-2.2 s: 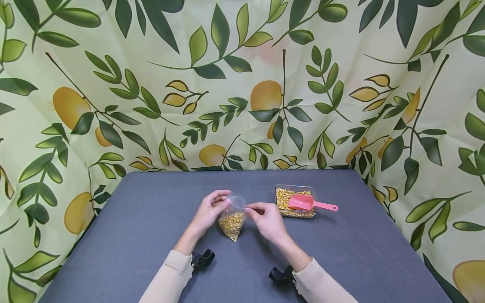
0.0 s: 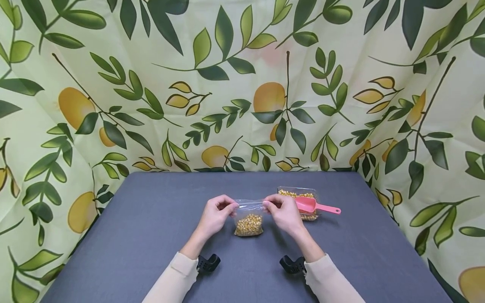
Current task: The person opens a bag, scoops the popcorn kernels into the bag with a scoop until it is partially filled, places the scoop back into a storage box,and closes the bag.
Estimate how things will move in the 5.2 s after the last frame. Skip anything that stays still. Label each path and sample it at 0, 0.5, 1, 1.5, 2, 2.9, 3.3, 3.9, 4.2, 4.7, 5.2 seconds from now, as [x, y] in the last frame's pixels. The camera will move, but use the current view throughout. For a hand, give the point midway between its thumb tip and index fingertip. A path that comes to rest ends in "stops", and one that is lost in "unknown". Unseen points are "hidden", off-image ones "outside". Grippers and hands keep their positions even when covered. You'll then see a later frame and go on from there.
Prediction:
left hand: [239, 208] [240, 207] [242, 208] [242, 209] [244, 210] [246, 213] stops
right hand: [266, 205] [262, 207] [260, 209] [261, 209] [257, 211] [255, 213] stops

